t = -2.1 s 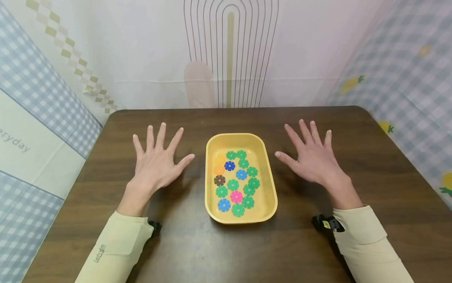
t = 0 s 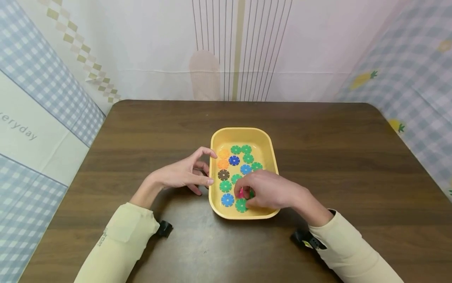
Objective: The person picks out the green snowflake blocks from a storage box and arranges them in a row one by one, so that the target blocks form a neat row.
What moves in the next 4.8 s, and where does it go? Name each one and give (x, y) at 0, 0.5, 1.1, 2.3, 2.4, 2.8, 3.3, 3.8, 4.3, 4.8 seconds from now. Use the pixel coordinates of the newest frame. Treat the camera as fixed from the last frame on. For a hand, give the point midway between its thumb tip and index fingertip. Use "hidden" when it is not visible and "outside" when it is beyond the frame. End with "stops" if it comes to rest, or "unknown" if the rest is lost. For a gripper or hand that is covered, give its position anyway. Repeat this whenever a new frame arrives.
yellow plastic storage box: (244, 173) (244, 173) (244, 173) (244, 173) (244, 173) (244, 173) (240, 172) (234, 174) (231, 174) (230, 174)
green snowflake block: (242, 205) (242, 205) (243, 206) (238, 207) (238, 204) (237, 196) (262, 153) (278, 144) (275, 154) (270, 160)
left hand: (217, 170) (217, 169) (217, 169) (217, 170) (217, 170) (218, 170) (214, 170) (208, 171) (205, 170) (204, 171)
right hand: (244, 203) (244, 206) (245, 206) (242, 208) (240, 205) (238, 196) (264, 155) (279, 145) (278, 153) (272, 159)

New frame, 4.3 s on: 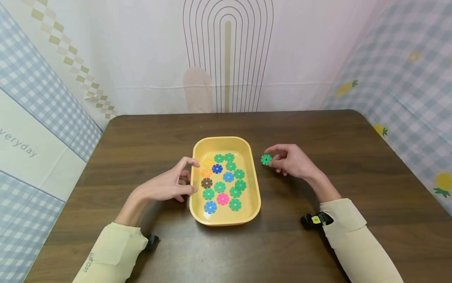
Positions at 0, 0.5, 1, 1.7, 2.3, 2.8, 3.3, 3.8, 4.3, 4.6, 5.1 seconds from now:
green snowflake block: (266, 160) (262, 166) stops
right hand: (269, 159) (264, 165) (263, 165) (263, 166) (264, 164) (252, 166) (234, 189) (231, 201) (235, 204) stops

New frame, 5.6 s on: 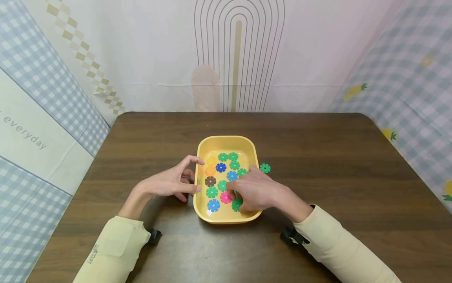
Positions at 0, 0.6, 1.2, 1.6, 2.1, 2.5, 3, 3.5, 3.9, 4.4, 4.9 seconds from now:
green snowflake block: (237, 204) (234, 205) (232, 192) (234, 174) (249, 167) (262, 164) (271, 160) (276, 160) (280, 160) (280, 163) (279, 167)
right hand: (238, 206) (234, 204) (233, 191) (239, 174) (254, 166) (266, 163) (274, 159) (280, 158) (283, 159) (284, 161) (282, 164)

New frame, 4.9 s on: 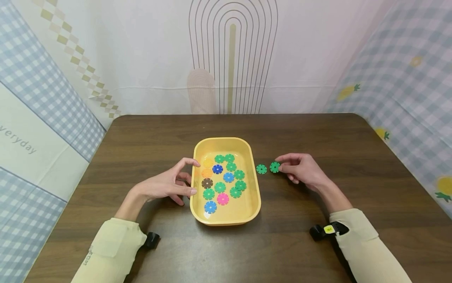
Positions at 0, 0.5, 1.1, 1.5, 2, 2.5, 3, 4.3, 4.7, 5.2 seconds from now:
right hand: (278, 165) (277, 166) (277, 167) (278, 164) (256, 161) (234, 173) (237, 180) (241, 183) stops

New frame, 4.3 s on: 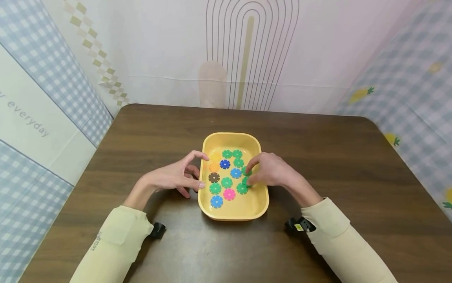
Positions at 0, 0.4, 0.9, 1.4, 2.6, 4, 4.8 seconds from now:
green snowflake block: (246, 182) (246, 182) (246, 182) (247, 182) (268, 154) (292, 162) (294, 168)
right hand: (248, 180) (249, 181) (250, 182) (251, 180) (273, 154) (296, 162) (297, 166)

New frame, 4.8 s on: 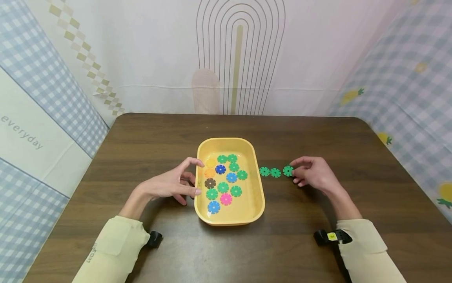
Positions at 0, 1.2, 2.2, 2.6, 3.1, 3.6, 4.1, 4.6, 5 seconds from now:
right hand: (292, 168) (294, 167) (253, 173) (245, 179) (242, 185) (240, 187) stops

